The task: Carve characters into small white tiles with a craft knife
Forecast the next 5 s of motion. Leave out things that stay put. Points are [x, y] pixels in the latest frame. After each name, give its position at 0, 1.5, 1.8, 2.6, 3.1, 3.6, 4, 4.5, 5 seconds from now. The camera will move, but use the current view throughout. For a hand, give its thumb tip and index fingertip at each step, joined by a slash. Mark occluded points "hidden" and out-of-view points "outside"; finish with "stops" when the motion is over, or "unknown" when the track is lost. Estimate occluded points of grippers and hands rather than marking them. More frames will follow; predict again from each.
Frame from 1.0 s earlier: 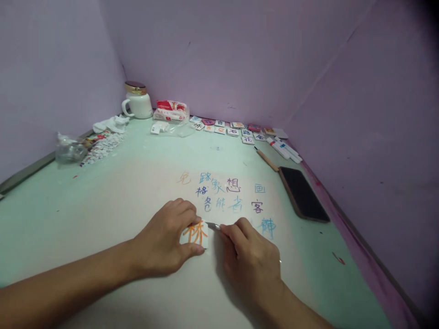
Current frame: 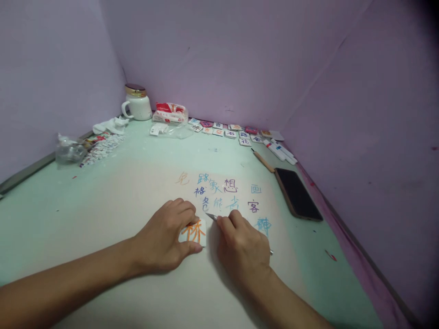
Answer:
silver craft knife: [215, 218] [221, 229] [223, 224] [217, 225] [223, 221] [223, 224] [222, 230] stops
left hand: [201, 242]/[196, 231] [199, 244]/[205, 226] stops
right hand: [231, 227]/[220, 230] [228, 227]/[223, 231] [230, 225]/[221, 221] [226, 228]/[216, 226] [227, 224]/[219, 222] [225, 223]/[220, 222] [222, 225]/[216, 225] [221, 226]/[215, 225] [222, 227]/[218, 230]

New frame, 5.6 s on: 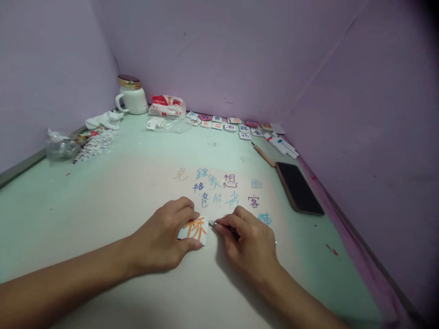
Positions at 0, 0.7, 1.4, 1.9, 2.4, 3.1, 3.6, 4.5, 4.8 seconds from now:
left hand: [198, 238]/[201, 224] [198, 238]/[201, 225] [200, 239]/[199, 227] [199, 241]/[200, 227] [200, 241]/[201, 228] [200, 239]/[206, 216] stops
right hand: [222, 224]/[218, 227] [222, 226]/[218, 230] [222, 226]/[218, 229] [221, 225]/[217, 228] [223, 225]/[219, 228] [231, 224]/[225, 225] stops

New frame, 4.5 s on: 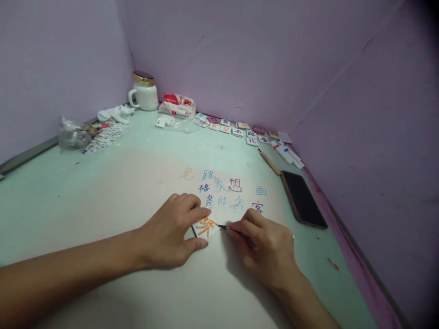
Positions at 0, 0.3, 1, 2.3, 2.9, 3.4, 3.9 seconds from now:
white tile with orange character: [204, 228] [204, 227] [205, 226] [216, 213] [197, 220] [196, 224] [193, 224]
silver craft knife: [234, 229] [233, 230] [234, 232] [255, 218] [242, 199] [237, 198] [233, 208]
left hand: [203, 238]/[211, 216] [204, 238]/[211, 216] [203, 239]/[211, 217] [194, 227]/[225, 219] [193, 212]/[196, 197] [183, 232]/[214, 217] [192, 231]/[203, 217]
right hand: [235, 228]/[228, 228] [235, 228]/[230, 230] [230, 230]/[226, 233] [245, 212]/[241, 213] [245, 200]/[246, 200] [236, 189]/[236, 182] [227, 196]/[230, 191]

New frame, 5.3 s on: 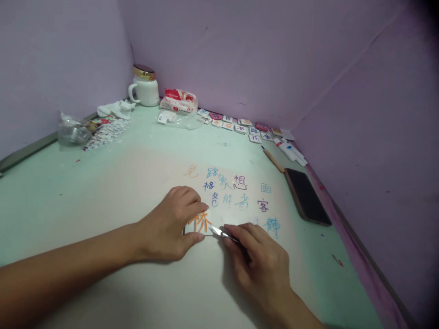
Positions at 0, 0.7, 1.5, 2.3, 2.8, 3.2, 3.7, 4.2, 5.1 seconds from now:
silver craft knife: [230, 238] [229, 234] [225, 232] [222, 231] [222, 231] [222, 231] [222, 230] [222, 229] [258, 221]
right hand: [232, 237]/[225, 230] [242, 242]/[227, 227] [236, 239]/[223, 232] [234, 236]/[221, 231] [234, 235]/[223, 234] [235, 235]/[223, 233] [235, 234]/[223, 230] [234, 233]/[224, 230] [252, 211]/[244, 198]

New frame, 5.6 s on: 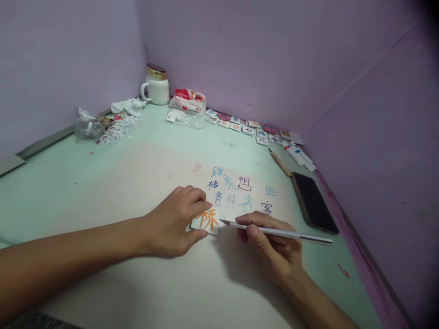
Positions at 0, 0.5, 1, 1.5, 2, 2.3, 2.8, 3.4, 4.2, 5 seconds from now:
silver craft knife: [277, 232] [268, 236] [266, 239] [264, 239] [269, 236] [265, 238] [266, 235] [266, 233] [265, 232] [300, 210]
right hand: [247, 228]/[237, 224] [241, 229]/[231, 232] [239, 232]/[229, 235] [236, 230]/[227, 234] [242, 230]/[233, 234] [237, 231]/[229, 234] [240, 229]/[231, 233] [241, 229]/[232, 235] [242, 234]/[233, 244] [280, 200]/[265, 202]

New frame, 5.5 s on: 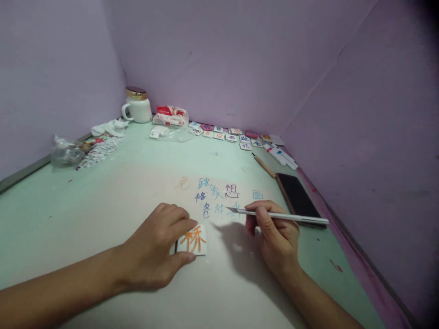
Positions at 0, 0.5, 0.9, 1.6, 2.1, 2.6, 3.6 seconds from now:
white tile with orange character: [193, 239] [192, 219] [202, 233] [284, 216] [347, 221] [363, 215] [183, 237]
silver craft knife: [278, 216] [265, 213] [251, 228] [334, 247] [416, 278] outside [266, 232]
left hand: [190, 249]/[201, 230] [191, 230]/[193, 207] [193, 248]/[203, 229] [198, 223]/[211, 204] [225, 207]/[230, 192] [261, 226]/[259, 205] [170, 219]/[176, 198]
right hand: [259, 208]/[247, 211] [245, 206]/[236, 208] [216, 248]/[220, 226] [295, 224]/[301, 219] [356, 235]/[363, 231] [374, 230]/[381, 225] [238, 216]/[241, 216]

